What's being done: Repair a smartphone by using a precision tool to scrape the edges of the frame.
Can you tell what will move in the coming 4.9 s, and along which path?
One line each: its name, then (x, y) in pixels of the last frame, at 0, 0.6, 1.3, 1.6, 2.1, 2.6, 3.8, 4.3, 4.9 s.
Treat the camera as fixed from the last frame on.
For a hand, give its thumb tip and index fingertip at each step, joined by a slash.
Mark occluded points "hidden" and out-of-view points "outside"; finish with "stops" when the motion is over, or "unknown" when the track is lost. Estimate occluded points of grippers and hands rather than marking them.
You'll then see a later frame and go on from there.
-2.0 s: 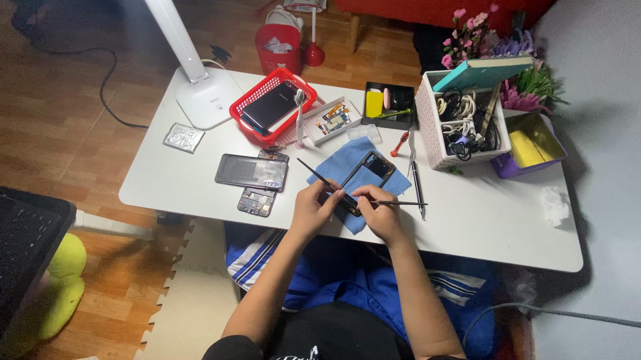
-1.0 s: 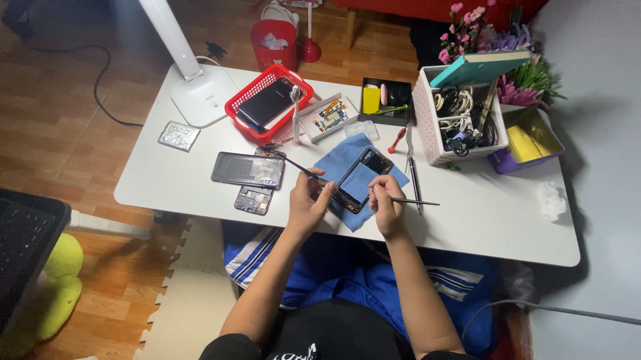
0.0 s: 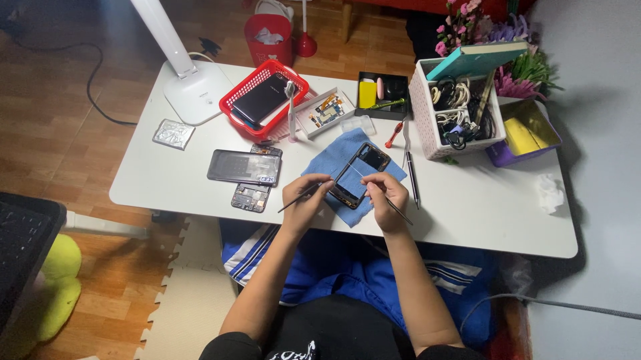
thin black pry stick: (303, 195) (290, 169) (294, 169) (293, 170) (288, 172) (292, 170) stops
black metal-tipped precision scraper: (388, 201) (404, 203) (400, 202) (396, 201) (392, 205) (389, 204) (383, 204) stops
left hand: (333, 183)/(330, 178) (319, 174)/(320, 179) (318, 172)/(320, 180) stops
right hand: (370, 182)/(364, 181) (378, 184)/(368, 198) (377, 183)/(368, 197) (372, 184)/(365, 198) (370, 185)/(362, 200) (366, 184)/(359, 199) (366, 181)/(357, 196) stops

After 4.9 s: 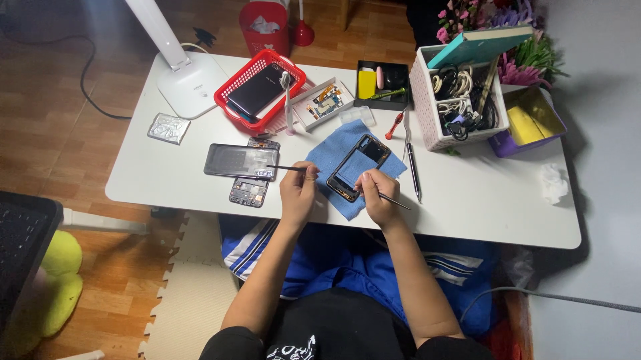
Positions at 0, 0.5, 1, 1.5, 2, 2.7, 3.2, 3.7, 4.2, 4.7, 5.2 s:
right hand: (366, 173)/(357, 187) (367, 173)/(358, 187) (366, 172)/(357, 186) (369, 170)/(359, 184) (373, 169)/(362, 181) (376, 167)/(364, 179) (377, 165)/(366, 176) (378, 165)/(370, 169) stops

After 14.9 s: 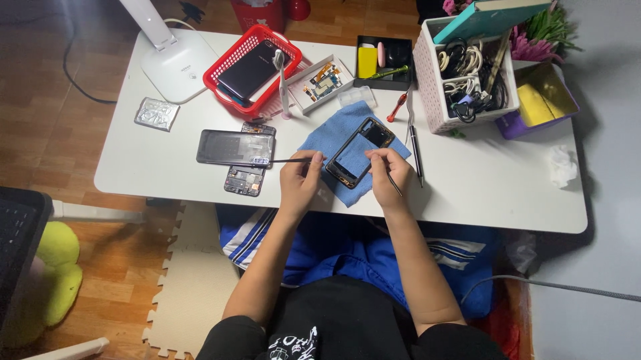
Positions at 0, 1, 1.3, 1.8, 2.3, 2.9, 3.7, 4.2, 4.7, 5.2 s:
thin black pry stick: (295, 160) (314, 164) (356, 175) (350, 180) stops
black metal-tipped precision scraper: (387, 173) (438, 189) (429, 200) (417, 201) stops
left hand: (320, 153)/(325, 158) (333, 148)/(348, 148) (378, 161)/(388, 159) (372, 166)/(381, 165) stops
right hand: (375, 155)/(368, 156) (424, 174)/(422, 170) (421, 182)/(412, 174) (409, 184)/(400, 179) stops

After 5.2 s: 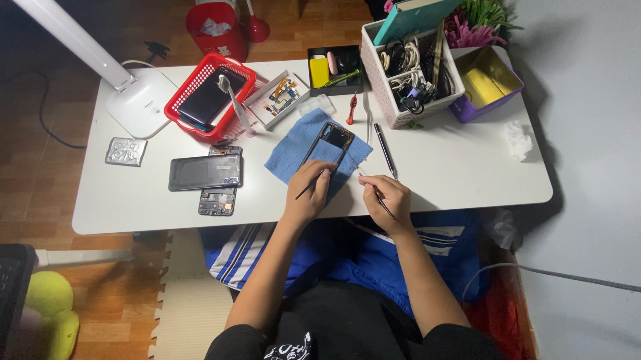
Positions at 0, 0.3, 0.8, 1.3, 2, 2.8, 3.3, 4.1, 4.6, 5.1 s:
thin black pry stick: (311, 184) (311, 183) (311, 184) (310, 184) (309, 185) (309, 186) (310, 185) (303, 188) (306, 223) (306, 234)
black metal-tipped precision scraper: (379, 197) (378, 196) (378, 197) (377, 197) (378, 195) (378, 194) (377, 194) (383, 188) (370, 205) (358, 217)
left hand: (327, 168)/(336, 166) (327, 168)/(337, 166) (327, 168)/(336, 166) (327, 168)/(337, 166) (326, 168)/(336, 166) (326, 169)/(337, 166) (327, 170)/(336, 167) (321, 168)/(334, 166) (317, 197)/(322, 183) (318, 207)/(322, 193)
right hand: (367, 183)/(358, 180) (368, 181)/(358, 180) (365, 182)/(357, 182) (366, 181)/(357, 180) (367, 180)/(358, 179) (367, 180)/(357, 178) (366, 177)/(357, 176) (369, 178)/(366, 175) (357, 194)/(352, 191) (343, 210)/(341, 206)

